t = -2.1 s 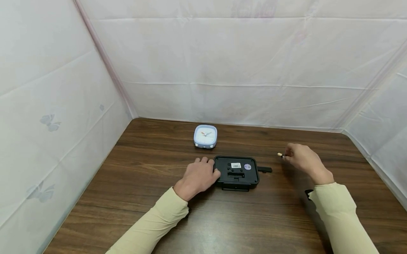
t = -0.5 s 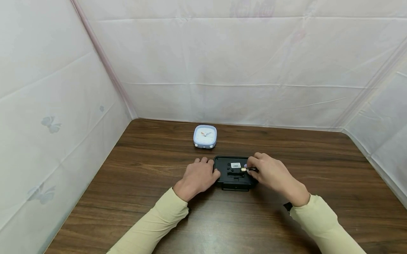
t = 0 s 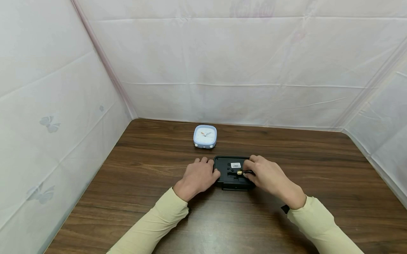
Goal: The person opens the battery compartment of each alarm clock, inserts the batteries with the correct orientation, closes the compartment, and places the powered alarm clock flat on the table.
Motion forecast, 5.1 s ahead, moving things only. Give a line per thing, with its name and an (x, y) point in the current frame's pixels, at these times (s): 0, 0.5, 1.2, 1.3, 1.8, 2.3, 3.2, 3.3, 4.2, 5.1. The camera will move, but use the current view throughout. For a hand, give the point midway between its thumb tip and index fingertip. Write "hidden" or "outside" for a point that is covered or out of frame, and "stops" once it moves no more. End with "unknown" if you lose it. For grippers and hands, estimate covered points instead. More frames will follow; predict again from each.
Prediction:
black and gold AA battery: (244, 172) (241, 175) (241, 174) (241, 175) (239, 175) (236, 174) stops

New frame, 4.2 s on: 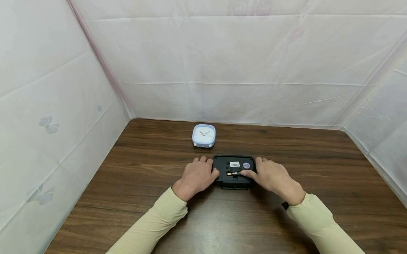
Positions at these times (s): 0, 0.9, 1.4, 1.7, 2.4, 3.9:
right hand: (246, 171) (246, 173) (245, 171) (244, 170) (244, 169) (256, 164)

